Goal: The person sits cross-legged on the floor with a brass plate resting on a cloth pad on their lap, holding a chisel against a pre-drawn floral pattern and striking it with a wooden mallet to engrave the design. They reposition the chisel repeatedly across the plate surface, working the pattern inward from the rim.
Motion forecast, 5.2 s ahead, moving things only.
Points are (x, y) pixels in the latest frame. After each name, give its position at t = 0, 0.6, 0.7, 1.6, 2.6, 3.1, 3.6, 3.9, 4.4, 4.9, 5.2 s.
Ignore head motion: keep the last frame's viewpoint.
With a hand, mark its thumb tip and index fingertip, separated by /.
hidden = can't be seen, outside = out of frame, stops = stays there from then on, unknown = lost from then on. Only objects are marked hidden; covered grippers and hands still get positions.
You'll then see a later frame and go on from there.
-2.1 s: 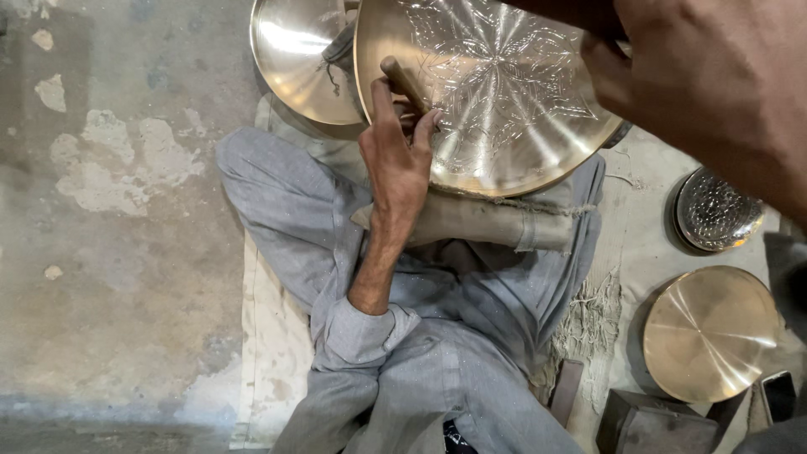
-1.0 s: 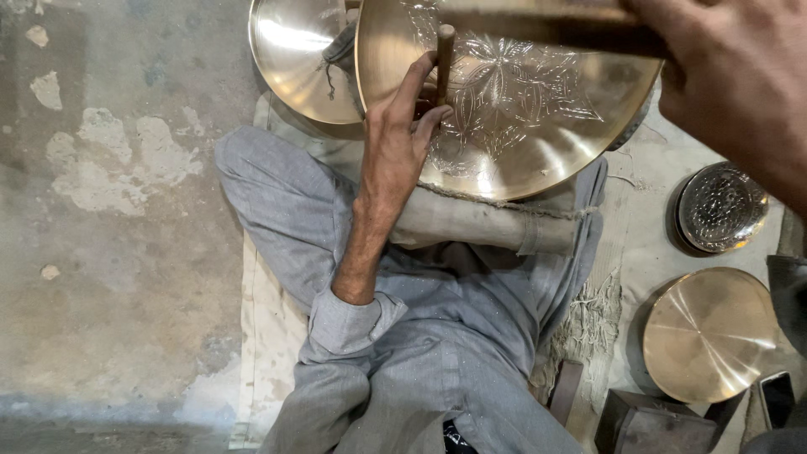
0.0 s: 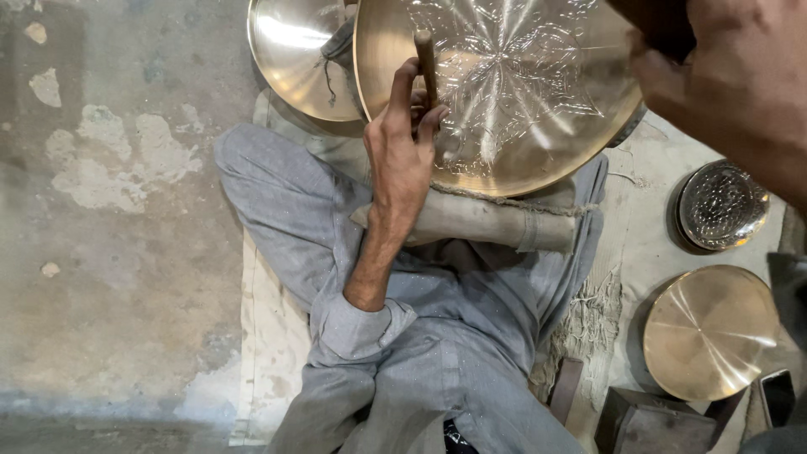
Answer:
small engraving chisel: (429, 69) (419, 78) (422, 79) (436, 74) (426, 79) (415, 91) (434, 78) (433, 79) (428, 81) (429, 85) (438, 82)
wooden mallet stick: (656, 21) (555, 25) (528, 16) (586, 13) (530, 27) (562, 11) (549, 21) (661, 15) (529, 14) (525, 29) (551, 24)
left hand: (437, 105)/(421, 61) (441, 108)/(412, 71) (439, 105)/(415, 67) (445, 110)/(417, 55) (438, 112)/(415, 70) (441, 112)/(400, 80) (444, 112)/(423, 67) (440, 113)/(421, 65) (440, 115)/(417, 69) (439, 116)/(421, 72) (445, 118)/(424, 68)
right hand: (643, 46)/(639, 17) (607, 43)/(604, 3) (638, 35)/(622, 9) (659, 40)/(631, 2) (621, 37)/(586, 6) (640, 38)/(598, 8) (632, 55)/outside (645, 34)/(633, 12) (650, 28)/(617, 6) (630, 42)/(620, 10) (630, 46)/(622, 5)

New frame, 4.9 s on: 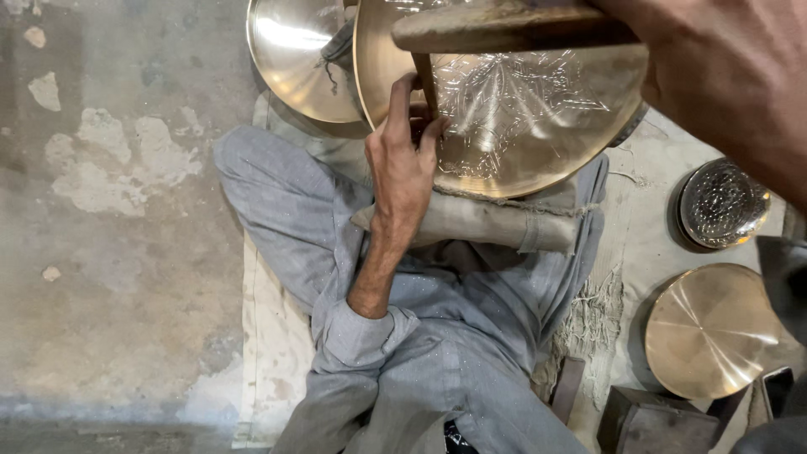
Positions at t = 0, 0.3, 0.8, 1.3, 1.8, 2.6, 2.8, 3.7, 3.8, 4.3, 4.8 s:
small engraving chisel: (427, 86) (437, 82) (438, 82) (431, 88) (419, 95) (299, 79) (365, 73) (503, 88) (502, 88) (509, 93) (506, 87)
wooden mallet stick: (523, 29) (549, 24) (602, 15) (527, 33) (583, 15) (647, 84) (624, 88) (677, 121) (683, 116) (623, 89) (623, 72)
large engraved brass plate: (501, 58) (501, 58) (501, 58) (501, 58) (501, 58) (488, 57) (479, 58) stops
left hand: (438, 117)/(419, 73) (444, 118)/(423, 69) (440, 120)/(423, 67) (440, 120)/(422, 76) (445, 119)/(411, 91) (350, 98)/(295, 60) (397, 100)/(337, 39) (493, 126)/(503, 70) (491, 126)/(504, 71) (489, 123)/(508, 80) (486, 122)/(503, 75)
right hand: (629, 41)/(618, 9) (628, 45)/(620, 4) (668, 33)/(645, 8) (642, 39)/(619, 4) (595, 54)/outside (610, 141)/(639, 112) (586, 139)/(619, 104) (622, 157)/(644, 137) (642, 150)/(673, 112) (685, 155)/(690, 78) (691, 128)/(693, 60)

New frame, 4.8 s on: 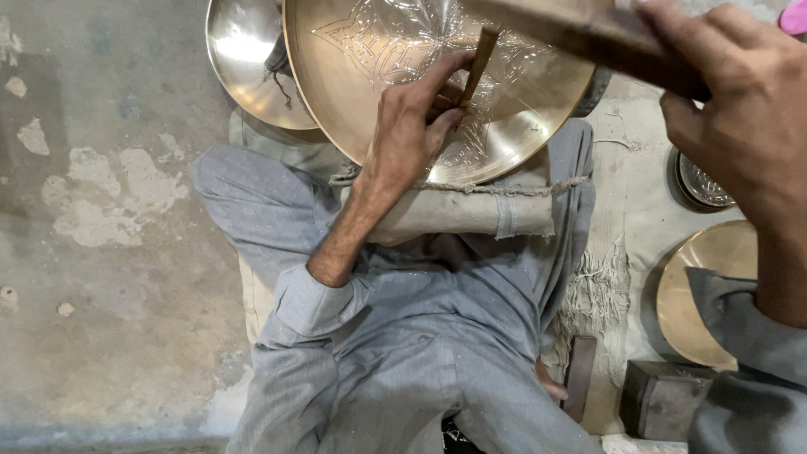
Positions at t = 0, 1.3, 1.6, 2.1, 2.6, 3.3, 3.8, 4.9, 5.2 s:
small engraving chisel: (478, 68) (477, 79) (480, 83) (487, 94) (496, 102) (500, 88) (511, 107) (515, 144) (516, 135)
wooden mallet stick: (593, 35) (647, 36) (648, 51) (647, 63) (684, 83) (623, 107) (618, 117) (689, 197) (632, 161)
left hand: (463, 107)/(472, 56) (464, 117)/(468, 67) (463, 123)/(470, 70) (464, 129)/(480, 83) (470, 141)/(489, 90) (467, 115)/(499, 72) (474, 120)/(512, 94) (492, 133)/(515, 132) (485, 131)/(515, 128)
right hand: (673, 84)/(662, 12) (644, 77)/(642, 2) (634, 92)/(636, 5) (629, 108)/(629, 31) (625, 148)/(635, 86) (593, 187)/(632, 160) (572, 187)/(605, 185) (577, 204)/(585, 215) (577, 204)/(604, 197)

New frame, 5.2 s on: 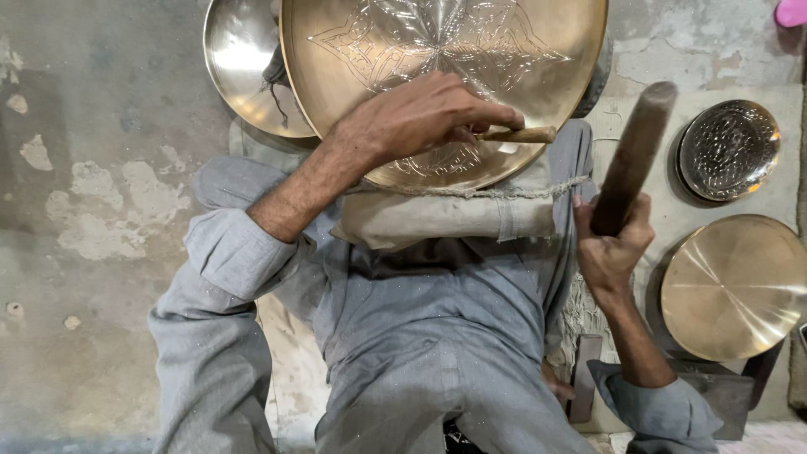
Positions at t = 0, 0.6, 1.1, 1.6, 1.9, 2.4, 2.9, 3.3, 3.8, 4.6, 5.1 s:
small engraving chisel: (516, 136) (513, 135) (506, 116) (493, 94) (500, 96) (506, 101) (513, 114) (518, 136) (516, 135) (493, 102) (484, 86)
wooden mallet stick: (633, 159) (657, 171) (675, 145) (597, 147) (599, 126) (609, 120) (607, 139) (615, 199) (653, 178) (610, 193) (662, 143)
left hand: (485, 133)/(515, 130) (484, 135)/(511, 122) (471, 131)/(500, 108) (468, 117)/(494, 82) (472, 118)/(502, 72) (470, 128)/(503, 85) (473, 130)/(508, 104) (477, 134)/(506, 125) (479, 135)/(514, 122) (474, 126)/(502, 105) (467, 122)/(485, 66)
right hand: (579, 203)/(606, 196) (592, 203)/(613, 190) (606, 191)/(627, 175) (609, 205)/(623, 173) (598, 196)/(635, 153) (637, 167)/(663, 116) (623, 192)/(642, 159) (592, 207)/(606, 195) (594, 206)/(622, 196) (591, 226)/(609, 202) (582, 211)/(594, 194)

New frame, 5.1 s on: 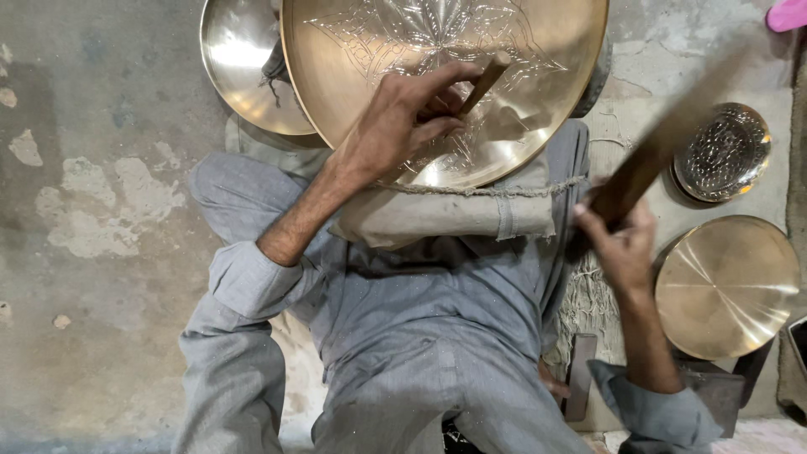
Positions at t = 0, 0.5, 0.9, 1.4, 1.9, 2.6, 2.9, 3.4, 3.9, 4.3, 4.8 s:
small engraving chisel: (482, 86) (489, 90) (492, 94) (495, 98) (501, 123) (482, 103) (476, 97) (482, 94) (486, 97) (491, 100) (500, 122)
wooden mallet stick: (656, 145) (634, 89) (651, 95) (668, 99) (694, 124) (678, 107) (679, 108) (604, 96) (579, 97) (657, 98) (642, 148)
left hand: (465, 121)/(483, 66) (466, 125)/(490, 67) (466, 124)/(493, 68) (465, 129)/(494, 80) (465, 137)/(501, 112) (457, 137)/(477, 83) (454, 132)/(473, 82) (461, 129)/(479, 73) (461, 131)/(481, 76) (463, 135)/(487, 84) (458, 139)/(493, 110)
right hand: (577, 211)/(589, 194) (631, 164)/(674, 110) (644, 145)/(670, 91) (631, 163)/(649, 117) (610, 188)/(634, 152) (623, 159)/(648, 127) (620, 163)/(648, 123) (623, 158)/(654, 114) (630, 152)/(647, 100) (614, 149)/(640, 120) (604, 173)/(620, 158)

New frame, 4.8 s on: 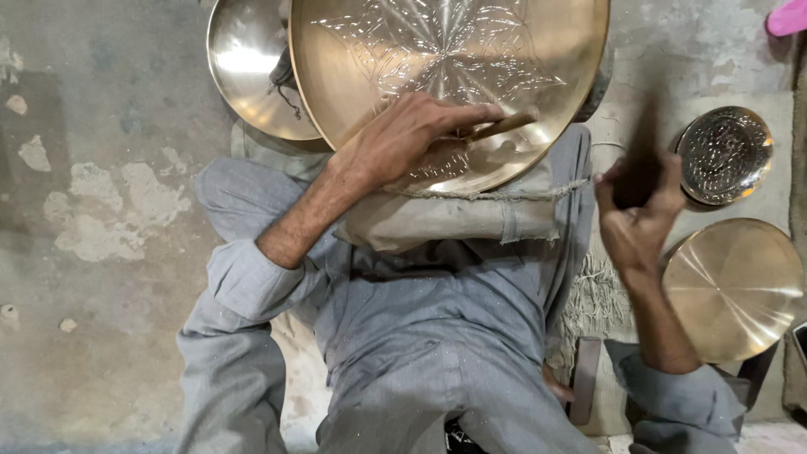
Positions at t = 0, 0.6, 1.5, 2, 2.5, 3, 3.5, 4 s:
small engraving chisel: (502, 126) (504, 149) (481, 103) (489, 108) (500, 125) (499, 141) (485, 116) (478, 108)
wooden mallet stick: (643, 151) (608, 212) (631, 103) (593, 107) (583, 135) (578, 159) (579, 123) (603, 113)
left hand: (460, 143)/(495, 114) (460, 145)/(494, 133) (460, 140)/(478, 82) (460, 142)/(483, 93) (460, 150)/(496, 110) (456, 150)/(492, 131) (456, 149)/(478, 101) (458, 143)/(478, 96)
right hand: (605, 176)/(621, 161) (592, 208)/(608, 199) (623, 166)/(657, 115) (631, 151)/(643, 119) (610, 184)/(623, 158) (597, 196)/(607, 177) (613, 174)/(622, 154) (595, 195)/(635, 144)

